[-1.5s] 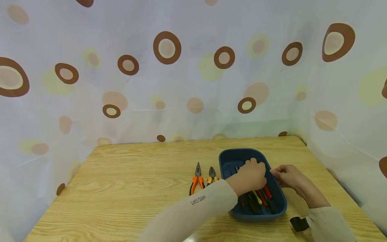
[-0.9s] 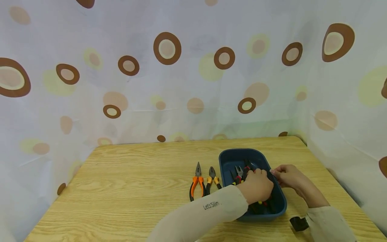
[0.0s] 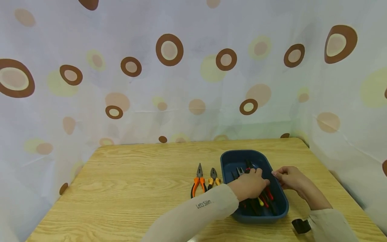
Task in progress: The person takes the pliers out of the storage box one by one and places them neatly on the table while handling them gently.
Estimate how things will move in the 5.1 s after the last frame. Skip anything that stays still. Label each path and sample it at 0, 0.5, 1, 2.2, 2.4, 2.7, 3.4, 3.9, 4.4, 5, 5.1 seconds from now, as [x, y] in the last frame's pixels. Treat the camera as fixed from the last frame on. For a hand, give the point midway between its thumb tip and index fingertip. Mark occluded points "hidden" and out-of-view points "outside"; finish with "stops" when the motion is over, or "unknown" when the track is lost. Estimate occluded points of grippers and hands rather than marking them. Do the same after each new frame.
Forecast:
red and black combination pliers: [256, 178] [258, 178] [257, 176] [251, 178] [249, 178] [249, 178] [249, 174] [250, 166] [243, 159] [211, 155] [206, 156]
left hand: [267, 184] [257, 182] [256, 178] [258, 180] [258, 180] [260, 179] [252, 183] [253, 177] [245, 172] [215, 167] [210, 167]

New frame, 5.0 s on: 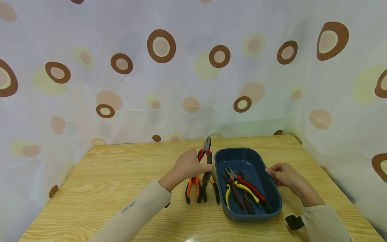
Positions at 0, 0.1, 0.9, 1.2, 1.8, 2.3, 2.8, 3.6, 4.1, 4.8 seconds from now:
red and black combination pliers: [205, 155] [200, 156] [177, 174] [177, 176] [178, 178] stops
left hand: [209, 166] [204, 166] [183, 180] [183, 183] [184, 179] [183, 173] [183, 174] [192, 171] [214, 157] [247, 172]

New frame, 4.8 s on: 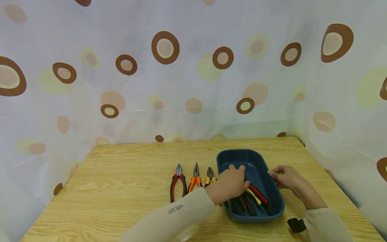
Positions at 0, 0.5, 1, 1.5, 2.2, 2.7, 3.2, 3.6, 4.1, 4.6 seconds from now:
red and black combination pliers: [241, 184] [240, 184] [240, 182] [239, 181] [237, 182] [237, 183] [237, 183] [237, 178] [238, 173] [226, 168]
left hand: [249, 173] [256, 184] [261, 189] [260, 186] [259, 184] [256, 186] [256, 186] [256, 182] [257, 180] [243, 175]

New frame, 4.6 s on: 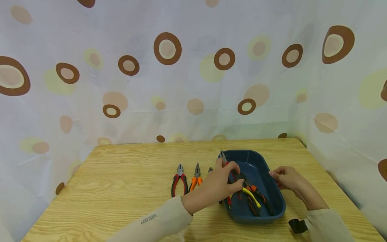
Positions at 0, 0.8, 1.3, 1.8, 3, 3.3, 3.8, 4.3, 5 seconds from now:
red and black combination pliers: [227, 169] [191, 163] [168, 166] [162, 170] [162, 178] stops
left hand: [245, 175] [206, 167] [183, 169] [178, 175] [176, 182] stops

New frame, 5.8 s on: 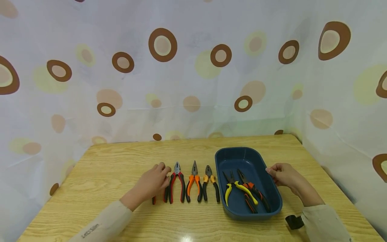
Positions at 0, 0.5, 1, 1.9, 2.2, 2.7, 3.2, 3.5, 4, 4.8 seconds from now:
left hand: [175, 172] [196, 169] [219, 171] [257, 181] [251, 180] [250, 187] [253, 188] [256, 188] [260, 191] [260, 192]

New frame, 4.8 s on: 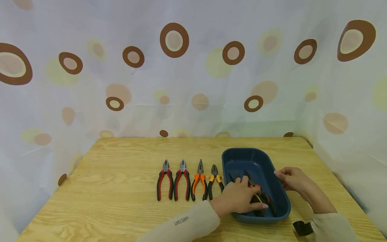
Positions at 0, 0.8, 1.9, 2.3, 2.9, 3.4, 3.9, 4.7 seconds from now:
yellow and black needle-nose pliers: [243, 188] [243, 188] [247, 185] [247, 178] [231, 161] [198, 152] [165, 154] [145, 170]
left hand: [267, 196] [266, 196] [266, 193] [266, 185] [249, 173] [216, 163] [184, 164] [162, 179]

